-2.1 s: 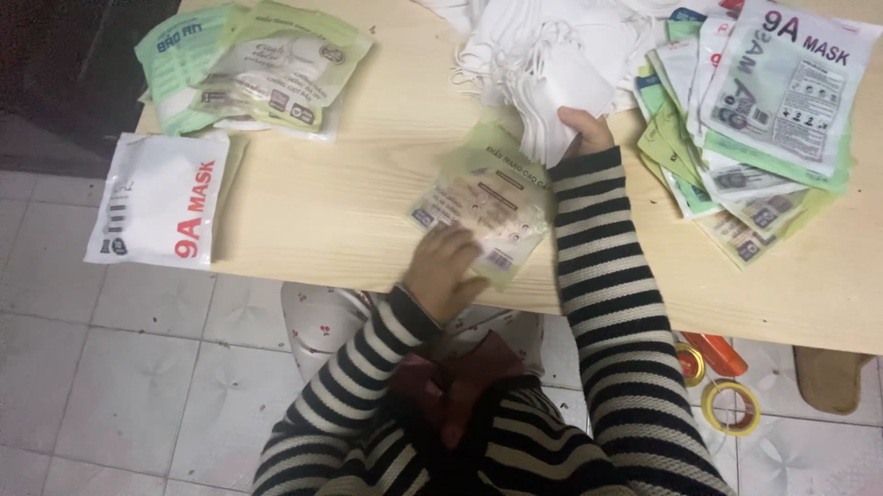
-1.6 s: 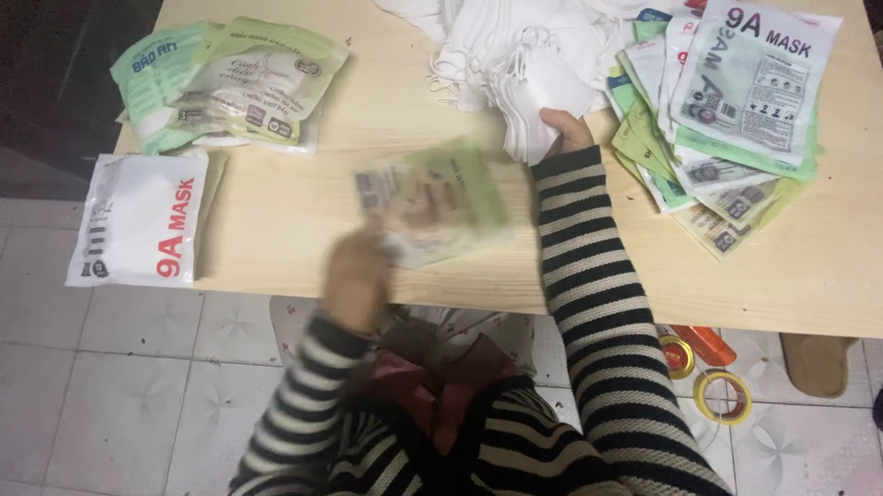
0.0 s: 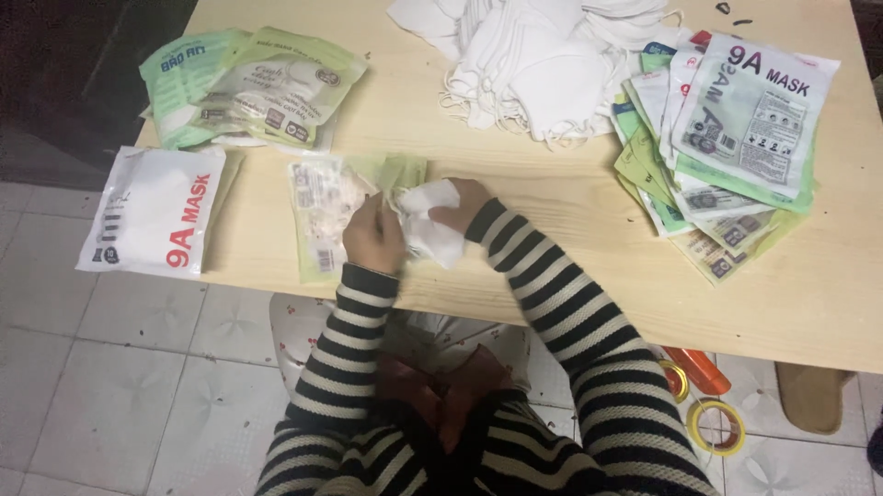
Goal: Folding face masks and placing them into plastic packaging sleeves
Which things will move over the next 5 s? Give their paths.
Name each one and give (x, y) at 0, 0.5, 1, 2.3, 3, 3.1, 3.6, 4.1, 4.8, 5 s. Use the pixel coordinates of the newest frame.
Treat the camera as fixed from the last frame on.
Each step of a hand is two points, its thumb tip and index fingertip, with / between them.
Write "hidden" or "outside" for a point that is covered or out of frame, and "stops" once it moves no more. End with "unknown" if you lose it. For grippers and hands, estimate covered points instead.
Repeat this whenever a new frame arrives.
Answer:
light green printed plastic sleeve: (353, 214) (346, 203) (379, 190) (426, 232) (266, 63) (266, 46) (297, 32) stops
bundle of folded white masks: (429, 220) (428, 218) (426, 221) (427, 243) (262, 58) (265, 45) hidden hidden hidden hidden
stack of folded white masks: hidden hidden hidden hidden hidden hidden hidden (567, 103) (475, 189) (472, 189)
left hand: (393, 207)/(387, 194) (408, 215)/(401, 182) (417, 213)/(417, 187) (396, 239)/(332, 204) (270, 134)/(258, 85) (226, 110)/(258, 69) (446, 178)/(443, 135) (439, 161)/(442, 150) (435, 153)/(453, 146) (432, 155)/(452, 150)
right hand: (428, 213)/(443, 183) (409, 210)/(420, 194) (397, 202)/(432, 180) (430, 200)/(423, 201) (440, 174)/(441, 186) (440, 181)/(441, 188) (547, 116)/(558, 90) (571, 106)/(582, 74) (489, 161)/(494, 145) (492, 148)/(495, 145)

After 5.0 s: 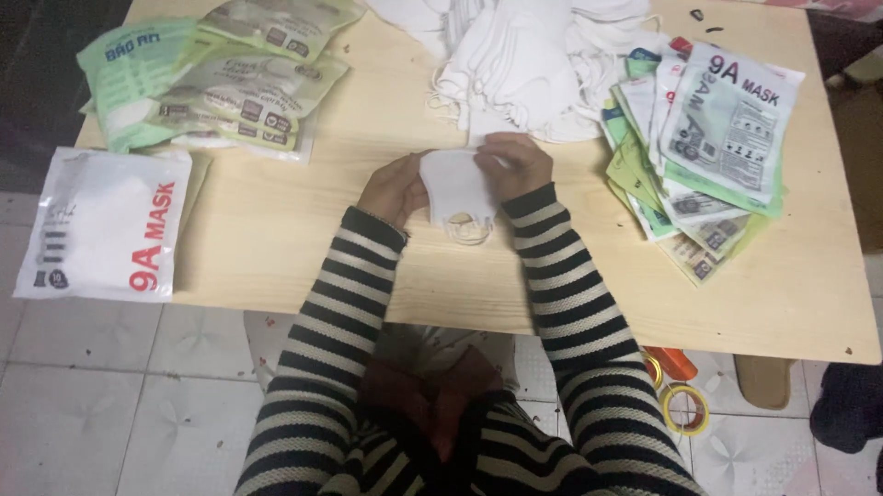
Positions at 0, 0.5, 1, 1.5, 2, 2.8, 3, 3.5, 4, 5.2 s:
stack of folded white masks: (457, 190) (457, 192) (451, 198) (462, 203) (461, 185) (455, 181) (455, 180) (448, 173) (449, 179) (432, 175)
white face mask: hidden hidden hidden (538, 67) (539, 73) (460, 159) (458, 170) (449, 165) (449, 171) hidden
left hand: (416, 155)/(434, 149) (415, 155)/(433, 152) (429, 165)/(435, 157) (438, 175)/(448, 167) (432, 155)/(437, 150) (412, 144)/(425, 146) (415, 139)/(425, 145) (422, 144)/(430, 141) (410, 147)/(425, 147) (401, 138)/(406, 135)
right hand: (476, 148)/(480, 145) (478, 156)/(478, 151) (467, 165)/(466, 157) (540, 87)/(565, 61) (560, 82)/(569, 79) (488, 143)/(495, 139) (479, 144)/(485, 140) (478, 134)/(483, 131) (462, 144)/(466, 138) (527, 105)/(528, 109)

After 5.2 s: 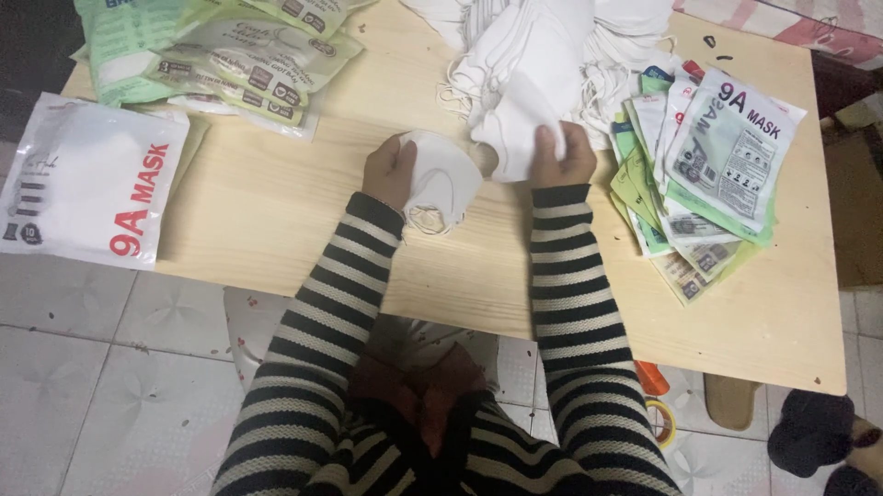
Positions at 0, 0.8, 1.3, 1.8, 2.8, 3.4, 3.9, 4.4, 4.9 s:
stack of folded white masks: (440, 180) (450, 188) (466, 196) (464, 194) (461, 205) stops
white face mask: (521, 127) (454, 181) (468, 190) (468, 189) (463, 200) hidden hidden hidden hidden
small bunch of white masks: hidden hidden (561, 69) (532, 100) (538, 142) stops
white face mask: hidden hidden hidden hidden (536, 155) (465, 195) (471, 196) (470, 196) hidden
white face mask: hidden hidden hidden hidden hidden hidden (529, 144) (545, 143) (470, 189)
left hand: (413, 139)/(417, 135) (427, 149)/(430, 140) (437, 157)/(439, 174) (440, 155)/(439, 148) (433, 164)/(437, 165) (448, 158)/(437, 155) (442, 164)/(447, 144) (437, 167)/(454, 152) (441, 158)/(447, 161)
right hand: (548, 123)/(549, 127) (473, 161)/(475, 159) (554, 84)/(610, 46) (529, 117)/(566, 94) (579, 142)/(583, 147) (491, 175)/(496, 173) (537, 171)/(577, 137) (585, 135)/(583, 138) (493, 178)/(503, 165)

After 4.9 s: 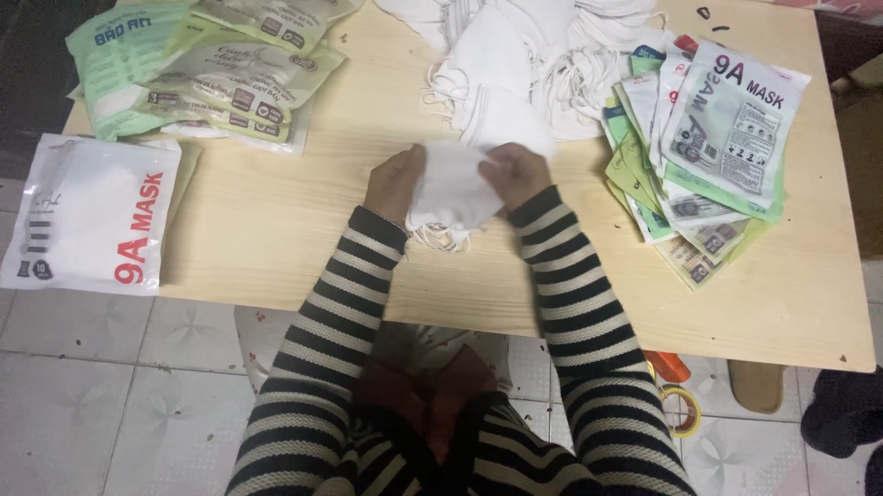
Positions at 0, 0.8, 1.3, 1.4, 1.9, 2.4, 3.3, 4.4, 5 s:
white face mask: hidden (507, 128) (526, 121) (527, 118) (453, 177) (450, 184) (454, 190) (454, 189) hidden
left hand: (422, 155)/(429, 157) (422, 157)/(428, 161) (410, 160)/(413, 167) (404, 159)/(412, 168) (408, 154)/(418, 163) (417, 158)/(418, 158) (417, 165)/(420, 168) stops
right hand: (475, 170)/(484, 156) (520, 157)/(553, 123) (554, 129)/(554, 131) (565, 123)/(561, 128) (478, 164)/(482, 166) (506, 150)/(507, 145) (525, 161)/(551, 128) (518, 160)/(553, 121) (556, 129)/(557, 130)

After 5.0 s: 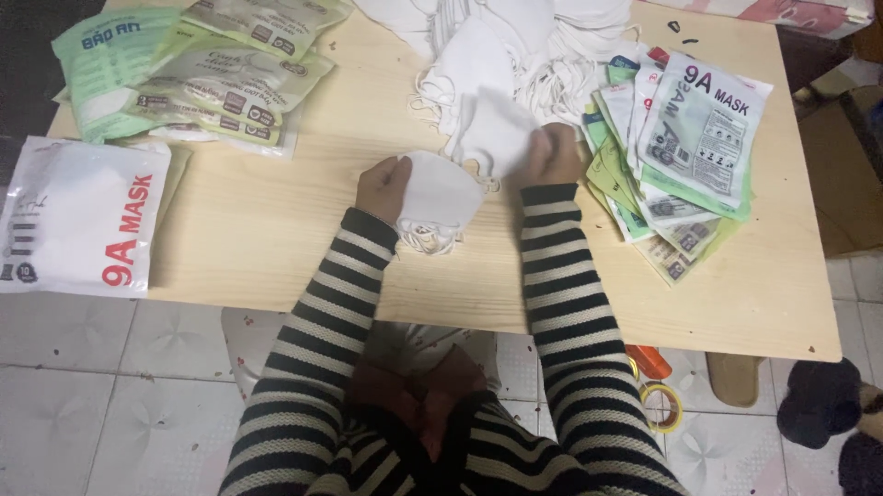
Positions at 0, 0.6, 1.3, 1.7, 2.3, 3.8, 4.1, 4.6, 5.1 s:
small bunch of white masks: (483, 138) (483, 138) (483, 138) (483, 138) (483, 138) (478, 138) (513, 121) (450, 194) (447, 197)
white face mask: (498, 132) (444, 189) (443, 193) (444, 194) hidden hidden hidden hidden hidden
white face mask: hidden (489, 131) (489, 134) (486, 136) (452, 182) (447, 193) (445, 193) hidden hidden
left hand: (406, 167)/(407, 170) (405, 157)/(411, 161) (417, 166)/(417, 151) (412, 173)/(424, 165) (405, 145)/(417, 157) (414, 172)/(409, 173) (408, 169)/(412, 174) (413, 169)/(414, 172) (415, 173)/(415, 178)
right hand: (541, 132)/(541, 134) (473, 175)/(474, 172) (505, 161)/(535, 128) (521, 139)/(527, 140) (490, 163)/(488, 159) (499, 146)/(513, 127) (548, 124)/(544, 125) (468, 177)/(470, 174) (468, 162)/(469, 158)

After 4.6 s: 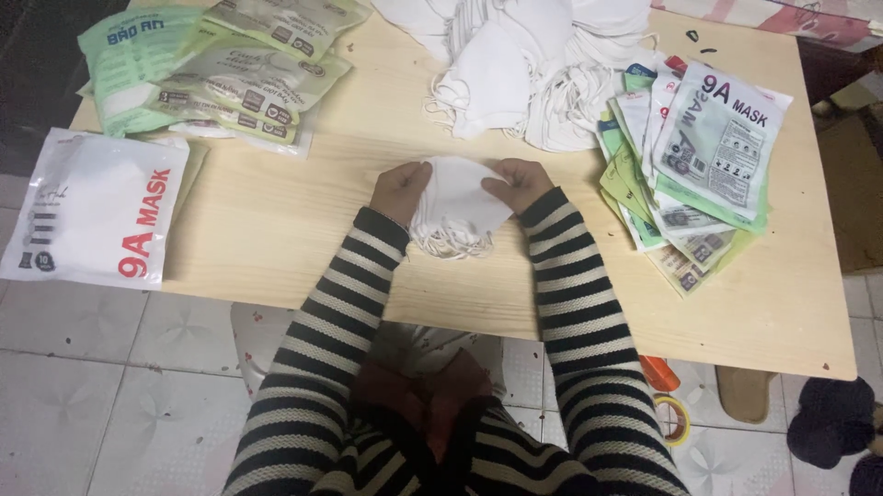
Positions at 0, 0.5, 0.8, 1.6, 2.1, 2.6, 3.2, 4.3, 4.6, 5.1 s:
white face mask: hidden hidden (488, 85) (494, 114) (531, 145) (541, 144) (458, 192) (461, 198) hidden hidden
white face mask: hidden hidden hidden hidden hidden hidden (523, 149) (524, 136) (461, 188) (461, 197)
right hand: (482, 179)/(484, 177) (482, 164)/(484, 161) (502, 134)/(527, 119) (516, 128)/(530, 134) (555, 155)/(572, 144) (575, 144)/(577, 146) (494, 180)/(492, 177) (557, 140)/(558, 143) (489, 178)/(492, 170) (521, 163)/(534, 147)

